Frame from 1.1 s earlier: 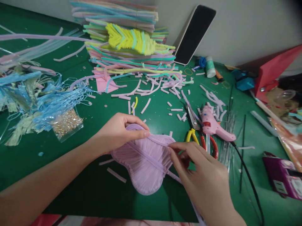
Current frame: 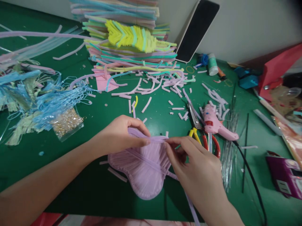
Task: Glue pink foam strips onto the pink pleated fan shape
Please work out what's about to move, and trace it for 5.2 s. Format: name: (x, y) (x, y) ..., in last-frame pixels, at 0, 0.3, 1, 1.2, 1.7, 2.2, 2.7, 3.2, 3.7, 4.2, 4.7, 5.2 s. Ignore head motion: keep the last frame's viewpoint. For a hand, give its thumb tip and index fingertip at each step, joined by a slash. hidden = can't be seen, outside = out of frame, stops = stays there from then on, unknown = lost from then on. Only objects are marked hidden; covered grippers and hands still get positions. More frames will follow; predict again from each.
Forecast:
long pink strip: (166, 140) (166, 140) (166, 142) (166, 141) (166, 139) (166, 138) (165, 138) (165, 137) (166, 138) (165, 137) (164, 138) (173, 146)
left hand: (152, 142)/(150, 139) (152, 142)/(150, 138) (149, 133)/(150, 138) (149, 134)/(150, 138) (149, 134)/(151, 139) (149, 131)/(149, 134) (148, 127)/(148, 135) (141, 111)/(146, 125) (149, 140)/(151, 138) (153, 139)/(150, 137) (153, 139)/(151, 140) (153, 138)/(151, 140)
right hand: (170, 144)/(168, 145) (171, 144)/(168, 145) (171, 148)/(168, 149) (172, 145)/(168, 147) (170, 144)/(167, 143) (169, 143)/(167, 142) (168, 142)/(167, 142) (167, 142)/(167, 142) (169, 142)/(167, 142) (168, 142)/(167, 142) (168, 142)/(167, 142) (187, 150)/(187, 148)

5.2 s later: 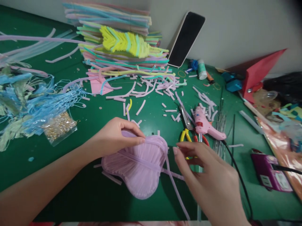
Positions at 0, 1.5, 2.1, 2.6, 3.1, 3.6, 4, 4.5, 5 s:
pink pleated fan shape: (136, 162) (138, 156) (136, 162) stops
pink hot glue gun: (204, 124) (239, 142) (202, 153) (197, 157) (200, 158) (204, 159) (200, 158) (203, 161) (206, 165)
left hand: (146, 140)/(144, 142) (144, 133)/(143, 134) (145, 140)/(145, 140) stops
right hand: (178, 150)/(179, 149) (223, 140)/(208, 144) (187, 161)/(181, 152) (181, 163)/(180, 156) (179, 162)/(186, 159) (186, 163)/(189, 157) (183, 163)/(186, 157) (185, 162)/(192, 159) (189, 166)/(195, 163)

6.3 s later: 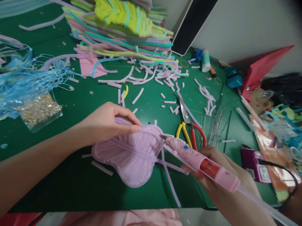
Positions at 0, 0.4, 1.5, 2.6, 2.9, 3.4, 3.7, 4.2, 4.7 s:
pink pleated fan shape: (129, 152) (129, 151) (129, 148) (121, 154) stops
long pink strip: (159, 137) (160, 136) (165, 128) (152, 133) stops
pink hot glue gun: (201, 163) (225, 151) (204, 121) stops
left hand: (143, 128)/(140, 129) (141, 130)/(139, 129) (139, 124)/(139, 120) (133, 113)/(129, 124) (136, 121)/(130, 122) (137, 132)/(133, 130) (137, 129)/(133, 130) (137, 134)/(133, 130) (138, 132)/(133, 131)
right hand: (185, 163)/(195, 163) (205, 151)/(208, 143) (178, 152)/(172, 135) (159, 155)/(152, 140) (156, 154)/(151, 139) (156, 154)/(148, 140) (155, 154)/(148, 138) stops

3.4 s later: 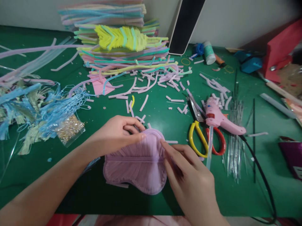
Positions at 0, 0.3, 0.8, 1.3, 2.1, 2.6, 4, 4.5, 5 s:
pink pleated fan shape: (136, 159) (136, 159) (136, 160) (136, 160) (136, 160) (135, 163) (134, 165) (131, 172) (131, 171)
long pink strip: (160, 137) (160, 137) (160, 137) (160, 137) (160, 137) (159, 139) (158, 141) (153, 145) (156, 143)
left hand: (147, 137)/(144, 136) (147, 134)/(144, 135) (148, 139)/(144, 136) (148, 137)/(144, 137) (149, 138)/(145, 137) (149, 137)/(147, 137) (148, 142)/(144, 142) (150, 142)/(146, 146) (148, 133)/(142, 145)
right hand: (169, 157)/(160, 143) (169, 157)/(159, 142) (169, 155)/(160, 142) (169, 155)/(160, 142) (171, 155)/(160, 143) (169, 158)/(159, 145) (166, 157)/(157, 146) (165, 161)/(154, 149) (168, 157)/(160, 147)

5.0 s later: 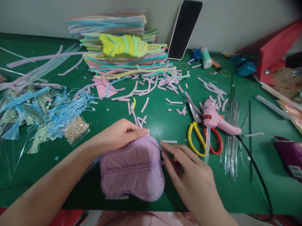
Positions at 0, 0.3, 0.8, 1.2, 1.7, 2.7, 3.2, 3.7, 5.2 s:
pink pleated fan shape: (134, 168) (134, 167) (133, 167) (130, 169) (131, 150) (141, 138) (146, 141) stops
long pink strip: (157, 143) (156, 142) (156, 142) (154, 144) (151, 122) (151, 106) (155, 108) (153, 110) (157, 109)
pink hot glue gun: (214, 117) (214, 117) (214, 117) (214, 117) (214, 117) (255, 114) (197, 139) hidden (194, 136)
left hand: (149, 132)/(144, 144) (145, 122)/(141, 130) (144, 120)/(141, 129) (145, 144)/(142, 133) (135, 130)/(142, 118) (143, 122)/(142, 114) (149, 134)/(151, 123) (152, 133)/(157, 122) (150, 131)/(156, 122)
right hand: (168, 155)/(160, 145) (167, 157)/(157, 148) (170, 156)/(165, 146) (221, 151)/(209, 144) (227, 141)/(224, 134) (252, 111)/(234, 113) (178, 138)/(174, 130) unknown

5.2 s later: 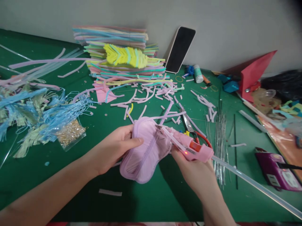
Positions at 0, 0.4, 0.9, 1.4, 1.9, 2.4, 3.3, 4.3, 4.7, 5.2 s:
pink pleated fan shape: (145, 149) (145, 149) (145, 150) (145, 150) (145, 150) (144, 150) (145, 149) (144, 155) (143, 155) (142, 157)
long pink strip: (155, 118) (155, 118) (155, 118) (155, 118) (156, 119) (154, 119) (156, 116) (155, 125) (153, 126) (151, 128)
pink hot glue gun: (188, 145) (190, 147) (192, 148) (192, 146) (198, 148) (201, 140) (209, 120) stops
left hand: (148, 139)/(153, 130) (148, 138)/(152, 130) (150, 140)/(154, 133) (150, 140)/(154, 131) (150, 140)/(154, 131) (146, 139)/(151, 130) (145, 138)/(151, 129) (145, 133)/(142, 142) (145, 135)/(144, 138) (143, 131)/(139, 140)
right hand: (175, 148)/(165, 136) (177, 148)/(168, 142) (180, 149)/(169, 143) (180, 149)/(166, 138) (182, 150)/(172, 143) unknown

